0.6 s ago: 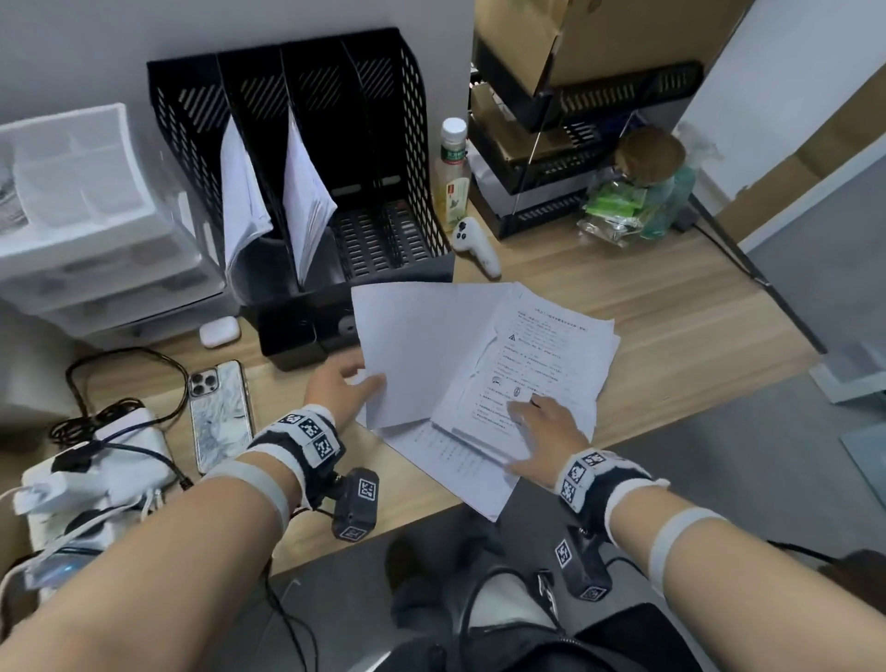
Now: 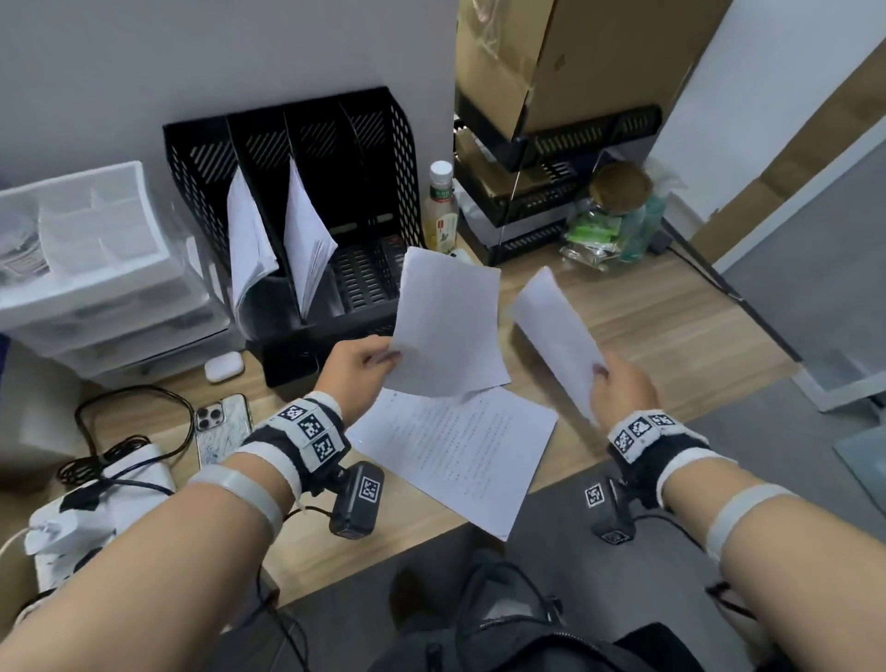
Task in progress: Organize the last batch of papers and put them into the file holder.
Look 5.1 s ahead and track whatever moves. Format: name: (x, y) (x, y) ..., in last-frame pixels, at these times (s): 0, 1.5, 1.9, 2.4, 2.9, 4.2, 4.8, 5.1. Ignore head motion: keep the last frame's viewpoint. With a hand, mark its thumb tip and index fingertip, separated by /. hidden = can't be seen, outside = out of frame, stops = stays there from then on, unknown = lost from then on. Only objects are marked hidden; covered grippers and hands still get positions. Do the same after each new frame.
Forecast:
stack of instruction sheets with small pictures: (559, 339) (553, 377) (557, 378) (554, 379) (551, 385) (438, 241) (428, 298) (409, 230)
printed document with bold Chinese heading: (447, 326) (473, 449) (486, 449) (478, 422) stops
white sheet with plain text: (457, 446) (457, 446) (457, 446) (457, 446) (437, 352) (261, 99) hidden hidden
left hand: (399, 357)/(416, 352) (412, 471)/(408, 458) (430, 462)/(434, 458) (376, 434)/(364, 418) (391, 413)/(385, 413) (336, 172)/(354, 180) (365, 251)/(373, 242) (403, 199)/(413, 196)
right hand: (599, 372)/(591, 356) (558, 452)/(542, 450) (574, 451)/(567, 435) (579, 447)/(599, 456) (573, 457)/(566, 437) (525, 285)/(524, 275) (509, 293)/(500, 256) (443, 206)/(460, 177)

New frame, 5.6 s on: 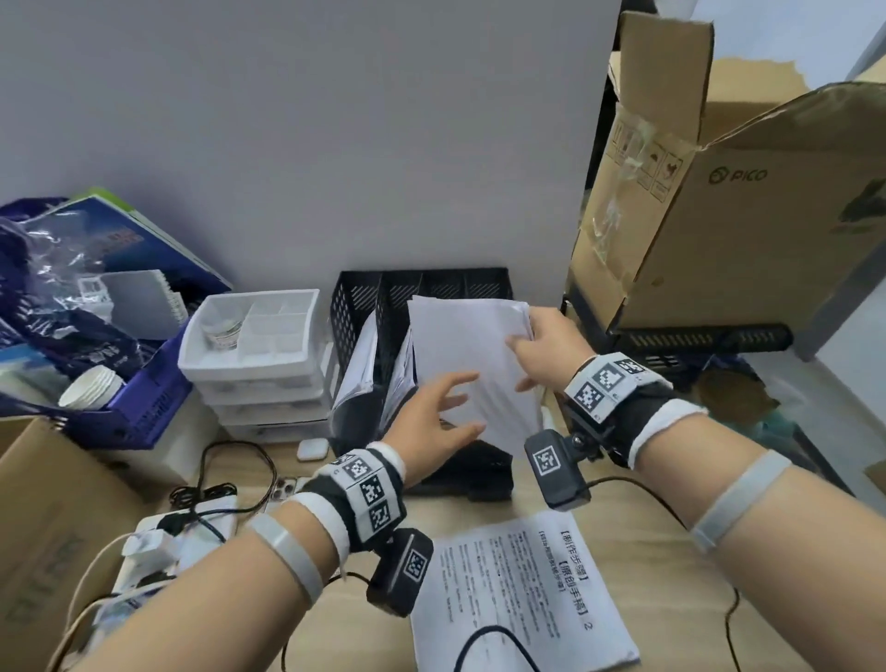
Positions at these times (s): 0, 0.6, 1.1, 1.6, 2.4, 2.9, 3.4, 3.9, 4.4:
stack of instruction sheets with small pictures: (473, 367) (472, 306) (450, 310) (444, 359) (450, 365) (450, 365) (450, 365) (450, 365) (432, 328)
printed document with bold Chinese heading: (515, 599) (515, 599) (515, 599) (515, 599) (515, 599) (515, 610) (526, 550) (538, 378) (483, 316)
left hand: (486, 425)/(481, 374) (460, 422)/(436, 351) (455, 397)/(432, 348) (442, 413)/(434, 414) (458, 550)/(458, 529) (491, 550)/(489, 524) (520, 512)/(528, 517) (503, 423)/(507, 383) (441, 378)/(429, 328)
right hand: (510, 338)/(502, 331) (498, 289)/(486, 256) (457, 305)/(449, 277) (432, 369)/(436, 367) (444, 423)/(444, 415) (572, 641)/(604, 647) (544, 520)/(568, 522) (585, 384)/(574, 388) (537, 324)/(526, 318)

